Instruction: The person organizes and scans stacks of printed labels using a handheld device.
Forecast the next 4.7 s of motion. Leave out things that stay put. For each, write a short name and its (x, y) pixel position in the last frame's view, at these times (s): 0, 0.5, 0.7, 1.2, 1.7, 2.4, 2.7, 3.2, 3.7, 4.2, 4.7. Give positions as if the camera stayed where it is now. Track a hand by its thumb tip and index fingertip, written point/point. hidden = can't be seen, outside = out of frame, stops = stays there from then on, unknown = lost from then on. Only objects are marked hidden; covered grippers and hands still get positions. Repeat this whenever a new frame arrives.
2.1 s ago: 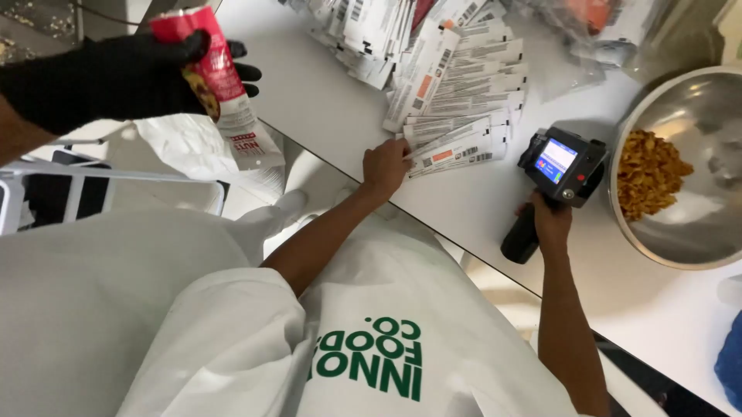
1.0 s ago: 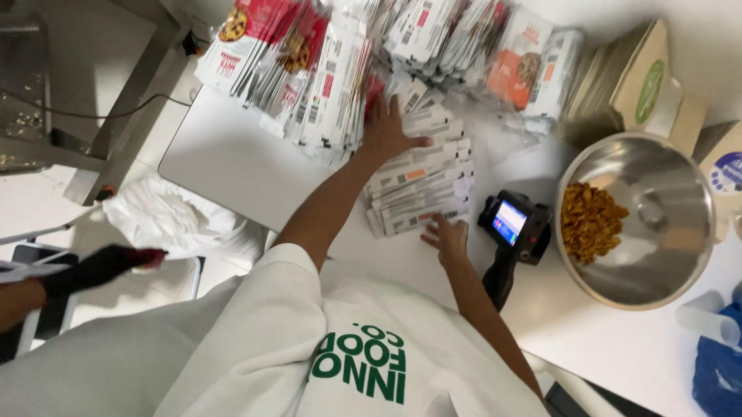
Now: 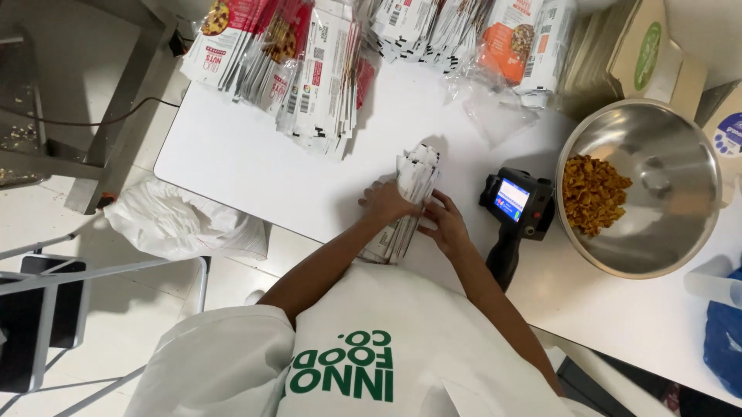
stack of orange and white pouches: (406, 203) (405, 212) (409, 220) (398, 213) (427, 203) (442, 228) (437, 211) (439, 219) (456, 202) (450, 205) (451, 190)
clear plastic bag: (493, 108) (493, 108) (493, 108) (493, 108) (493, 108) (493, 108) (493, 108) (493, 108) (493, 108) (471, 88) (450, 115)
left hand: (429, 210)/(392, 183) (426, 233)/(402, 210) (420, 249)/(408, 226) (387, 233)/(388, 222) (408, 253)/(407, 188) (408, 245)/(444, 257) (387, 197)/(401, 124) (454, 226)/(425, 185) (473, 248)/(446, 201) (473, 71)/(490, 61) (444, 117)/(446, 122)
right hand: (423, 197)/(431, 190) (410, 224)/(408, 217) (406, 233)/(404, 225) (419, 223)/(419, 215) (418, 246)/(425, 229) (454, 214)/(443, 212) (459, 214)/(457, 202) (453, 211)/(445, 201) (442, 175)/(457, 178) (457, 171)/(466, 165) (434, 168)/(448, 154)

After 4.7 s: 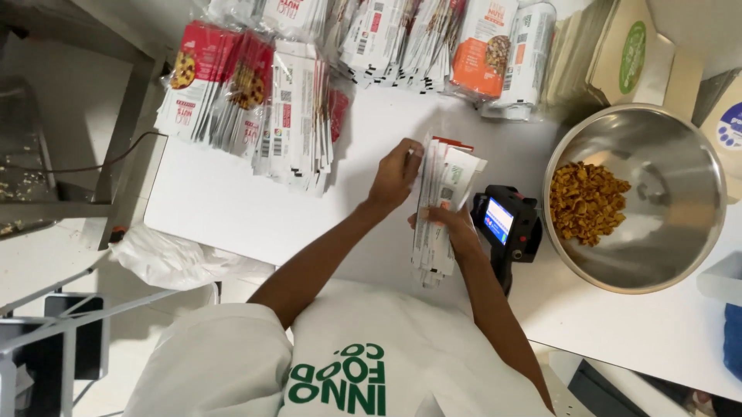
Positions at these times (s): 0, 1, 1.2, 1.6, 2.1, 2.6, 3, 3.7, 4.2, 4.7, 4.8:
stack of orange and white pouches: (443, 208) (410, 251) (410, 242) (372, 136) (366, 115) (356, 149) stops
clear plastic bag: (431, 139) (410, 210) (411, 203) (370, 124) (365, 108) (354, 121) stops
stack of orange and white pouches: (483, 51) (483, 51) (483, 51) (483, 51) (478, 43) (403, 168) (368, 313) (374, 322) (382, 305) (362, 295) (358, 281)
clear plastic bag: hidden hidden hidden (476, 55) (474, 49) (390, 168) (352, 331) (338, 330) hidden hidden hidden
left hand: (420, 149)/(423, 153) (408, 264)/(406, 260) (408, 257)/(393, 228) (373, 158)/(348, 128) (376, 146)/(329, 105) (411, 161)/(390, 144) (369, 306)/(371, 295) (325, 256)/(336, 290) (335, 291)/(337, 325) (364, 288)/(356, 267) (347, 273)/(339, 250)
right hand: (411, 209)/(428, 187) (395, 258)/(415, 243) (396, 271)/(417, 244) (449, 132)/(465, 112) (479, 84)/(470, 89) (406, 210)/(452, 155) (379, 346)/(374, 295) (391, 362)/(374, 316) (394, 341)/(411, 282) (402, 299)/(386, 259) (412, 281)/(393, 245)

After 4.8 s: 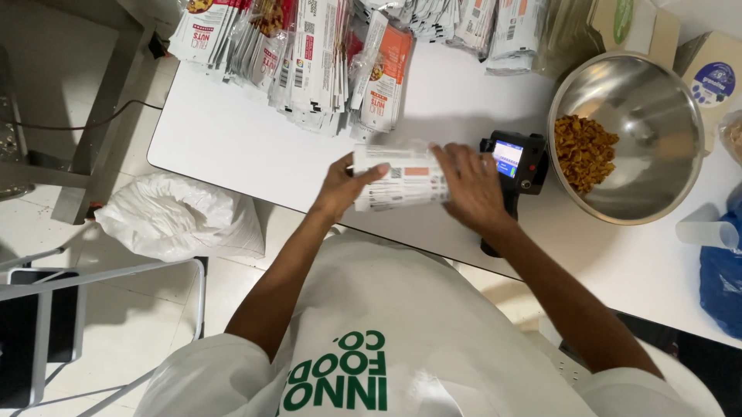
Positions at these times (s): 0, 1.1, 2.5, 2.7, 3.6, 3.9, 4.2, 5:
black handheld inkjet printer: (515, 169) (507, 170) (499, 214) (511, 218) (478, 217) (519, 223) (480, 216) (515, 223)
stack of orange and white pouches: (401, 177) (411, 188) (463, 178) stops
white printed pouch: hidden hidden (460, 177) (468, 142) (445, 94) stops
white printed pouch: hidden hidden hidden hidden hidden (452, 164) (415, 140) (415, 140)
left hand: (391, 168)/(375, 158) (385, 192)/(363, 187) (429, 198)/(427, 192) (415, 177)/(415, 171) (422, 202)/(422, 187) (420, 184)/(418, 175) (420, 200)/(420, 189) (416, 192)/(416, 183)
right hand: (446, 190)/(433, 146) (486, 197)/(493, 200) (488, 241)/(490, 246) (492, 246)/(495, 251) (467, 246)/(470, 251) (494, 248)/(495, 255) (470, 244)/(472, 251) (490, 250)/(495, 254)

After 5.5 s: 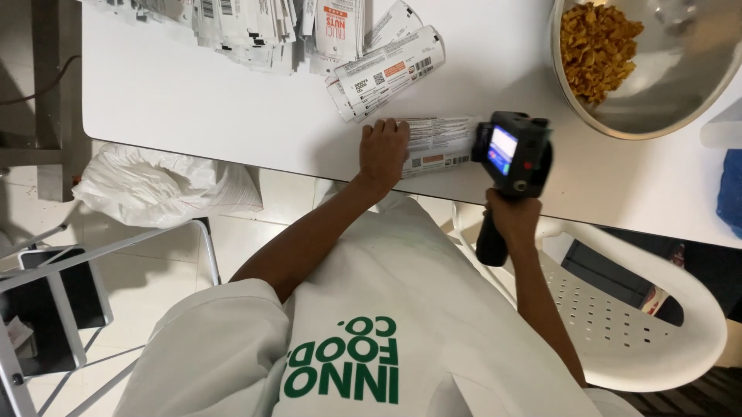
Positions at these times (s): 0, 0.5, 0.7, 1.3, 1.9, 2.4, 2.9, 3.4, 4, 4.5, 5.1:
black handheld inkjet printer: (514, 160) (477, 170) (473, 168) (465, 174) (469, 171) (476, 168) (506, 165) (505, 160) (496, 155) (520, 163) (510, 153)
white printed pouch: hidden hidden hidden hidden hidden hidden (424, 112) (386, 75) hidden hidden hidden
left hand: (400, 151)/(402, 134) (412, 145)/(410, 125) (408, 148)/(407, 134) (405, 155)/(406, 145) (411, 154)/(409, 142) (401, 130)/(392, 99) (393, 118)/(389, 114) (404, 142)/(400, 134) (401, 146)/(400, 134) (384, 87)/(377, 69) (405, 147)/(403, 131)
right hand: (487, 196)/(489, 202) (460, 207)/(467, 206) (462, 203)/(469, 202) (455, 209)/(463, 206) (457, 204)/(468, 203) (462, 204)/(474, 199) (482, 196)/(490, 195) (479, 193)/(489, 190) (476, 190)/(481, 194) (490, 200)/(490, 202) (485, 188)/(488, 192)

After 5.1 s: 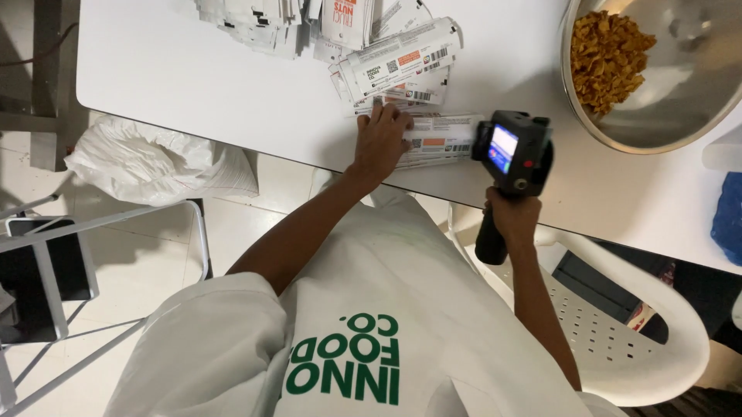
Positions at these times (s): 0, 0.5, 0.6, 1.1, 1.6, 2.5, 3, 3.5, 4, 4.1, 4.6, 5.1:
black handheld inkjet printer: (514, 160) (521, 163) (520, 167) (501, 162) (482, 160) (479, 160) (528, 157) (527, 165) (459, 155) (479, 158) (462, 156) (478, 160)
white printed pouch: hidden (432, 136) (435, 110) (389, 71) hidden hidden hidden hidden hidden hidden hidden hidden
white printed pouch: hidden hidden hidden hidden hidden hidden hidden (433, 115) (401, 70) (401, 70) hidden hidden
left hand: (408, 145)/(408, 128) (408, 146)/(408, 137) (400, 134)/(399, 124) (406, 147)/(408, 137) (400, 148)/(402, 140) (403, 143)/(400, 119) (403, 140)/(402, 116) (396, 100)/(400, 102) (402, 130)/(404, 118) (400, 133)/(403, 122) (403, 126)/(404, 119) (400, 116)/(398, 93)
right hand: (485, 193)/(488, 198) (489, 200)/(491, 195) (486, 201)/(488, 198) (476, 196)/(480, 199) (464, 196)/(466, 199) (458, 197)/(463, 201) (498, 191)/(498, 189) (495, 199)/(503, 192) (443, 190)/(446, 193) (463, 190)/(465, 195) (444, 191)/(446, 194) (455, 193)/(462, 192)

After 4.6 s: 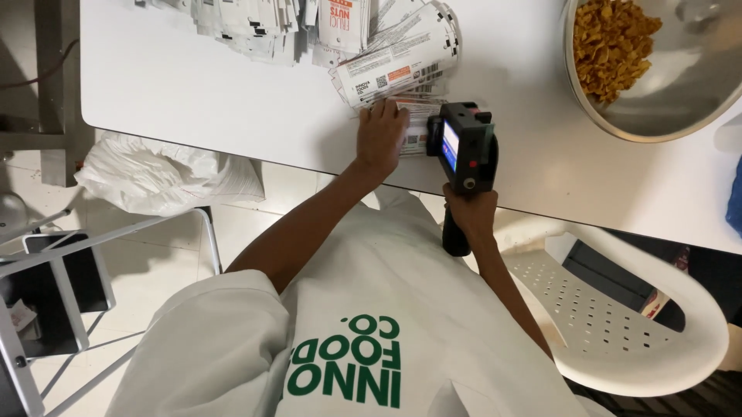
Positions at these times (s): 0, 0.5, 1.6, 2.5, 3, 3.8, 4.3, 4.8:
black handheld inkjet printer: (464, 153) (480, 156) (482, 141) (532, 157) (470, 152) (473, 150) (484, 152) (523, 153)
left hand: (402, 126)/(403, 119) (399, 116)/(395, 93) (400, 131)/(403, 121) (410, 130)/(411, 117) (410, 130)/(409, 116) (412, 127)/(412, 106) (403, 111)/(398, 90) (403, 111)/(403, 110)
right hand: (447, 189)/(450, 193) (458, 191)/(465, 189) (465, 179)/(469, 181) (497, 191)/(499, 190) (453, 188)/(456, 190) (456, 186)/(458, 192) (463, 190)/(467, 191) (492, 187)/(495, 188)

